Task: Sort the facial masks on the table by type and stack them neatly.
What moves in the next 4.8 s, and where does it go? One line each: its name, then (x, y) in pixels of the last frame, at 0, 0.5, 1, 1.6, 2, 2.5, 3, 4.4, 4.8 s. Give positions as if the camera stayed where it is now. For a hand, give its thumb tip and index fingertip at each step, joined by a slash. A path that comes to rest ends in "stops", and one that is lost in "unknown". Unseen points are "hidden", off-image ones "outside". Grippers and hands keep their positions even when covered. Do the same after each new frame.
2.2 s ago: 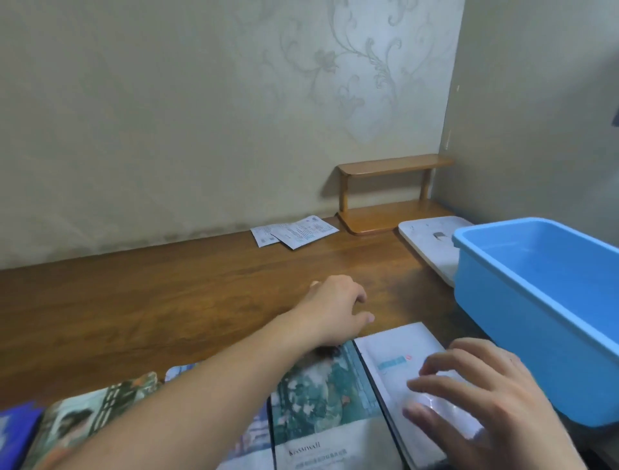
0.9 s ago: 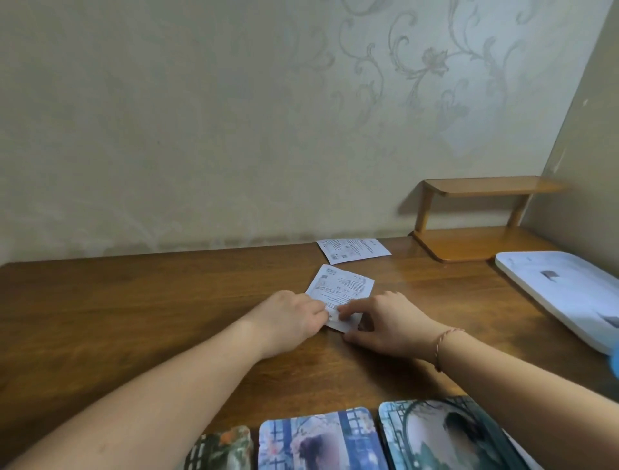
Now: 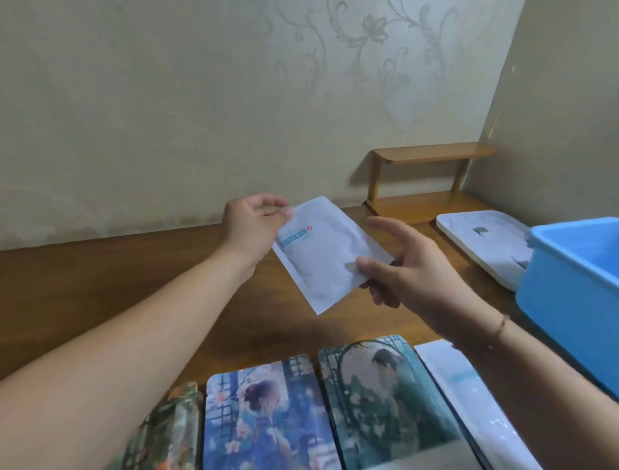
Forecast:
white facial mask packet with teal label: (327, 254) (484, 391) (470, 391) (451, 384) (451, 384) (451, 384) (451, 384) hidden hidden
white facial mask packet with teal label: (314, 223) (314, 223) (314, 223) (314, 223) (312, 216) (299, 247) (310, 259) (492, 395) (495, 402)
left hand: (291, 210)/(290, 206) (462, 329)/(462, 333) (466, 345)/(460, 342) (389, 301)/(382, 287) (282, 263)/(282, 250) (291, 269)/(292, 251) (300, 275)/(302, 251) (456, 331)/(461, 338) (478, 433)/(486, 347)
right hand: (358, 259)/(363, 223) (575, 432)/(564, 397) outside/(543, 407) (434, 335)/(432, 305) (289, 243)/(301, 225) (285, 271)/(286, 266) (328, 243)/(337, 239) (581, 419)/(581, 411) outside/(574, 405)

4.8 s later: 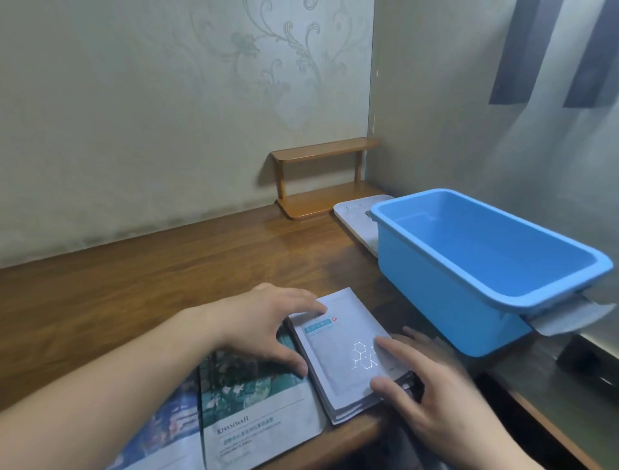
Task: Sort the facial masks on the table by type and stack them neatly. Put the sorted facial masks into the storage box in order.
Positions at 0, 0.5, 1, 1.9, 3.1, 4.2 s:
blue plastic storage box: (484, 264) (484, 264) (448, 271) (495, 345) (215, 306) (215, 306)
left hand: (309, 369)/(329, 303) (350, 289)/(347, 255) (393, 201)/(405, 209) (391, 199)/(392, 207) outside outside
right hand: (374, 376)/(377, 332) (469, 388)/(464, 362) (549, 306)/(613, 271) (575, 289)/(576, 266) (47, 212)/(57, 220) outside

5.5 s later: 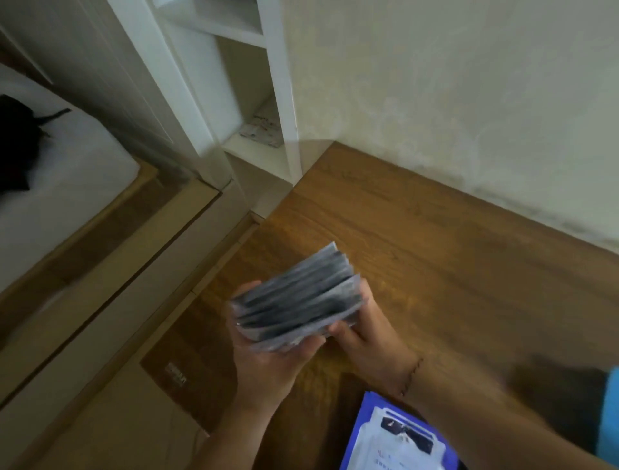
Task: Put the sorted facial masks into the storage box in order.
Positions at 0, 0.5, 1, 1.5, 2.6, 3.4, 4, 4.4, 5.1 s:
stack of silver facial masks with bottle print: (296, 298) (331, 302) outside outside outside outside outside outside outside
left hand: (319, 323)/(278, 293) (324, 297)/(309, 282) outside outside outside outside outside outside outside
right hand: (324, 314)/(326, 281) (368, 338)/(377, 281) outside outside outside outside outside outside outside

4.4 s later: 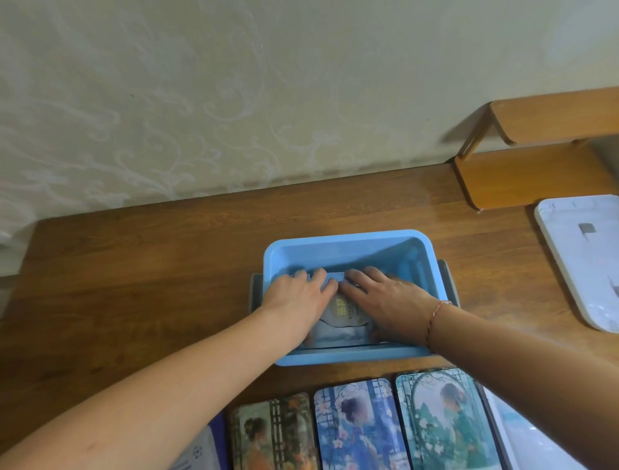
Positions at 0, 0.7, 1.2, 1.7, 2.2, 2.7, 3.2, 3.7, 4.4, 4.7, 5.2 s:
stack of purple-bordered facial masks: (205, 450) (205, 450) (213, 466) (216, 465) (187, 465) (162, 427) (153, 332) (354, 294) (347, 305) (339, 308) (335, 308)
left hand: (307, 335)/(329, 273) (210, 321)/(208, 293) outside outside outside outside/(132, 430) (160, 369)/(118, 342) (291, 301)/(272, 256) (317, 330)/(332, 281) (318, 337)/(339, 272) (310, 321)/(341, 257)
right hand: (364, 332)/(333, 275) (284, 340)/(279, 338) outside/(170, 415) (167, 462)/(189, 414) (165, 444)/(153, 429) (120, 402)/(111, 376) (198, 354)/(207, 324) (379, 284)/(382, 267) (367, 313)/(386, 275) (362, 336)/(340, 274) (359, 325)/(349, 273)

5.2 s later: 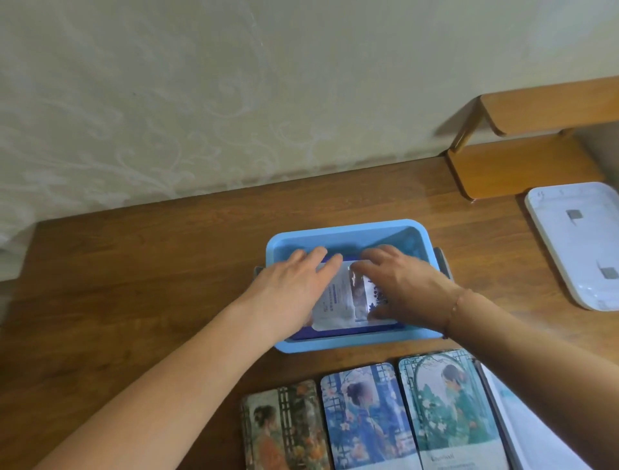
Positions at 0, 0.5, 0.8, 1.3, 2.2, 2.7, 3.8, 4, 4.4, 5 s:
stack of facial masks with orange-dressed woman illustration: (284, 429) (284, 429) (288, 452) (280, 459) (321, 310) (342, 292) (337, 289) stops
stack of facial masks with blue-dressed woman illustration: (368, 419) (368, 419) (368, 419) (368, 419) (368, 419) (368, 419) (368, 419) (368, 419) (375, 434) (368, 451)
left hand: (316, 308)/(343, 245) (258, 392)/(262, 373) (283, 402)/(281, 365) (290, 437)/(279, 410) (303, 315)/(285, 278) (319, 290)/(300, 232) (377, 333)/(378, 318) (377, 434)/(383, 410) (375, 392)/(365, 344) (386, 421)/(377, 422)
right hand: (363, 311)/(351, 262) outside/(347, 457) outside outside (371, 310)/(380, 280) (380, 285)/(390, 272) (420, 322)/(410, 310) outside outside outside

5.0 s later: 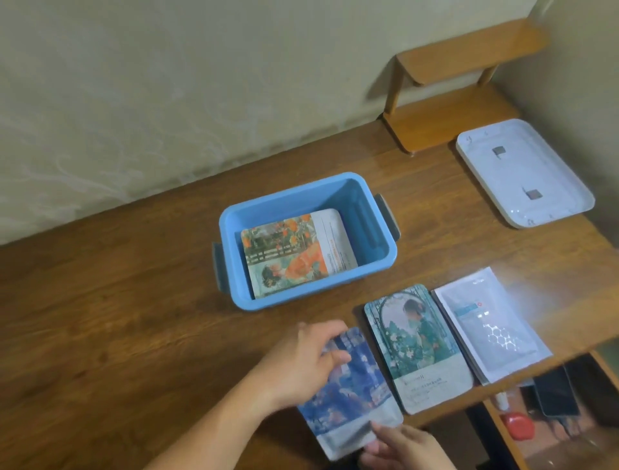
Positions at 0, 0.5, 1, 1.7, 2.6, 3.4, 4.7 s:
stack of facial masks with blue-dressed woman illustration: (349, 392) (318, 264) (298, 249) (300, 259) (301, 260) (300, 261) (296, 254)
stack of facial masks with green-dressed woman illustration: (417, 347) (417, 347) (417, 347) (417, 347) (417, 347) (417, 347) (414, 367)
left hand: (350, 348)/(341, 351) (273, 236)/(275, 228) (286, 229)/(263, 204) (318, 249)/(298, 211) (303, 228)/(293, 200) (304, 230)/(292, 213) (403, 325)/(388, 310)
right hand: (360, 420)/(364, 440) (358, 271)/(365, 250) (329, 238)/(341, 233) (302, 217)/(313, 233) (413, 216)/(419, 193) (380, 212)/(378, 218) (442, 409)/(446, 417)

